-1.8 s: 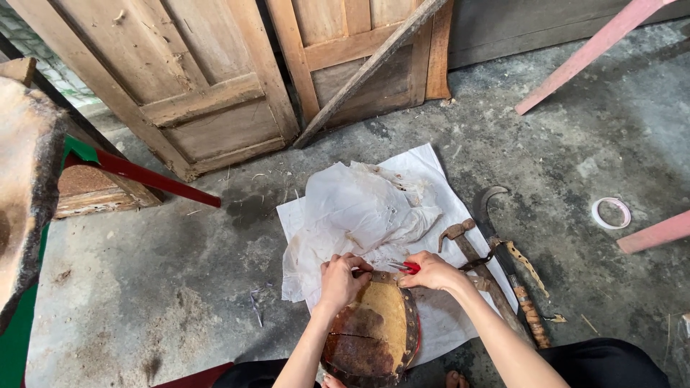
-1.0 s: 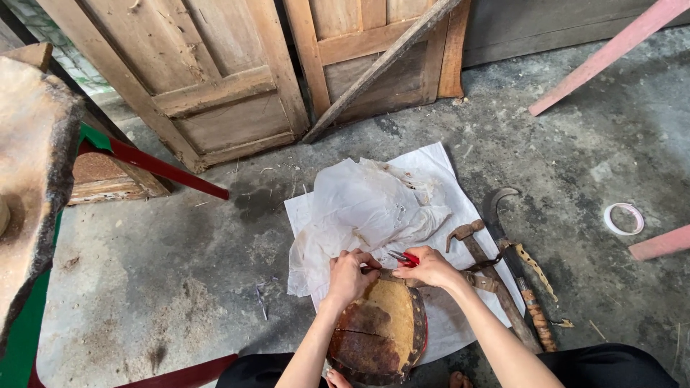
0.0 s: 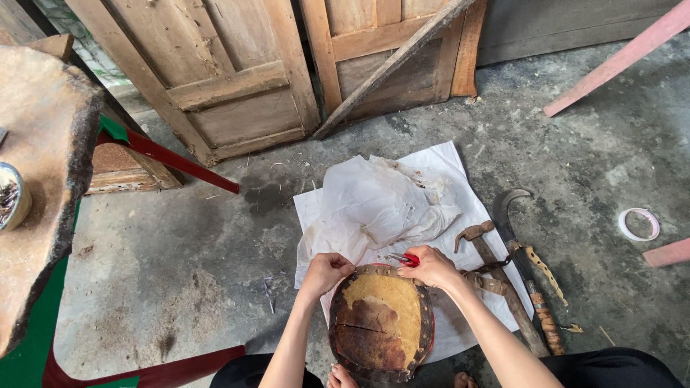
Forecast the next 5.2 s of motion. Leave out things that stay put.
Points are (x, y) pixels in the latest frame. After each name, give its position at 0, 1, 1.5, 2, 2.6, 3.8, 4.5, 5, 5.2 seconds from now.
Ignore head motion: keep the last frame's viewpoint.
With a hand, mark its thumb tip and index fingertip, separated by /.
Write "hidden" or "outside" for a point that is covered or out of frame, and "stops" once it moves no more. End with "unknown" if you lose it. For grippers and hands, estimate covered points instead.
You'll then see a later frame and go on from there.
red-handled thread snips: (408, 260) (406, 259) (407, 259) (408, 259) (396, 257) (394, 251) (375, 256) stops
right hand: (403, 272)/(406, 268) (404, 273)/(404, 268) (404, 273)/(405, 269) (403, 272)/(404, 268) (389, 273)/(392, 265) (383, 268)/(388, 260) (369, 270)/(375, 266) (369, 269)/(372, 266) (367, 269)/(369, 268)

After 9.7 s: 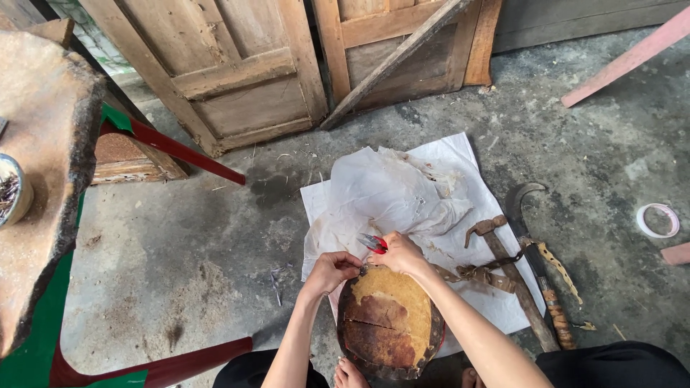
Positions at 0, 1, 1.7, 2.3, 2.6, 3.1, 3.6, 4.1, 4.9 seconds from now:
red-handled thread snips: (376, 245) (374, 247) (373, 247) (374, 248) (374, 248) (392, 246) (408, 255) stops
right hand: (370, 266)/(379, 263) (370, 269)/(373, 260) (369, 266)/(374, 262) (370, 265)/(373, 259) (368, 268)/(371, 258) (387, 266)/(391, 261) (404, 272)/(408, 263) (402, 269)/(406, 261) (398, 269)/(401, 261)

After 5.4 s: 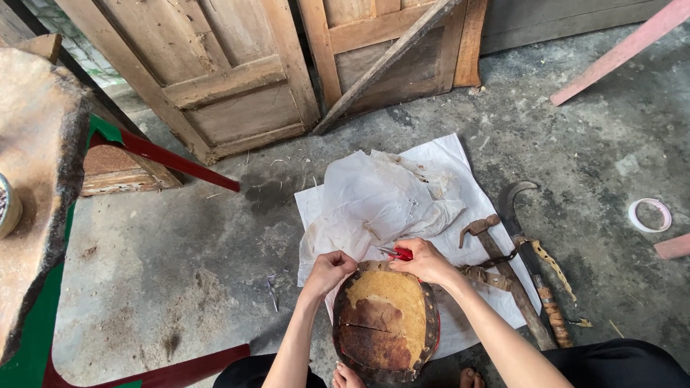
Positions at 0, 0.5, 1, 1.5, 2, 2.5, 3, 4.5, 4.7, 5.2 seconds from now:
red-handled thread snips: (400, 253) (393, 251) (396, 251) (391, 253) (387, 256) (364, 261) stops
right hand: (394, 262)/(393, 254) (387, 271)/(391, 258) (391, 269)/(395, 260) (382, 268)/(386, 257) (383, 270)/(387, 262) (362, 277)/(364, 267) (362, 274)/(362, 266) (365, 267)/(365, 268) stops

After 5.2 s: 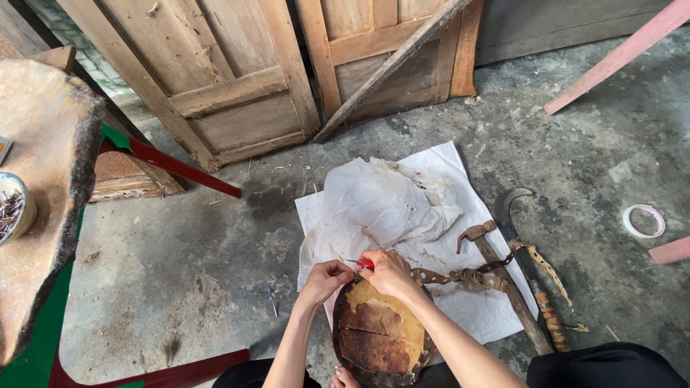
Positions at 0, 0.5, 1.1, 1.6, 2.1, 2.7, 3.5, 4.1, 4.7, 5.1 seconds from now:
red-handled thread snips: (363, 263) (362, 263) (363, 262) (362, 264) (366, 256) (409, 263) (420, 260) (414, 258) (390, 265) (389, 258)
long perforated brown hide strip: (467, 276) (466, 275) (467, 275) (466, 275) (467, 275) (482, 277) (488, 281) (484, 281) (472, 272) (472, 273)
right hand: (362, 273)/(362, 271) (362, 277)/(363, 274) (361, 276)/(362, 274) (361, 275)/(363, 271) (364, 270)/(364, 270) (402, 279)/(407, 273) (413, 279)/(424, 272) (406, 279)/(412, 267) (386, 280)/(388, 268) (383, 275)/(388, 268)

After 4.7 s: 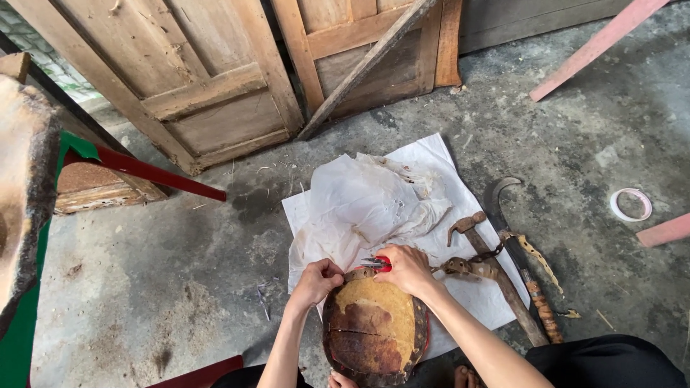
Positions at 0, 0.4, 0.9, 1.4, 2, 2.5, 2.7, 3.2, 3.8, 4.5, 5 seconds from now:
red-handled thread snips: (379, 263) (379, 256) (375, 256) (374, 255) (371, 255) (372, 256) (372, 256) (372, 256) (396, 244) (454, 300) hidden
left hand: (342, 280)/(342, 274) (342, 280)/(341, 273) (341, 280)/(342, 274) (339, 282)/(341, 271) (347, 278)/(346, 271) (343, 279)/(345, 271) (341, 280)/(343, 271) (356, 268)/(354, 258) (363, 271)/(366, 259) (359, 272)/(367, 262) (337, 258)/(342, 253)
right hand: (375, 279)/(377, 267) (373, 273)/(377, 266) (372, 272)/(375, 267) (372, 273)/(372, 268) (372, 274)/(373, 268) (372, 274)/(372, 270) (372, 274)/(373, 269) (373, 272)/(374, 267) (386, 261)/(392, 253) (448, 300)/(466, 294) (444, 282)/(444, 273)

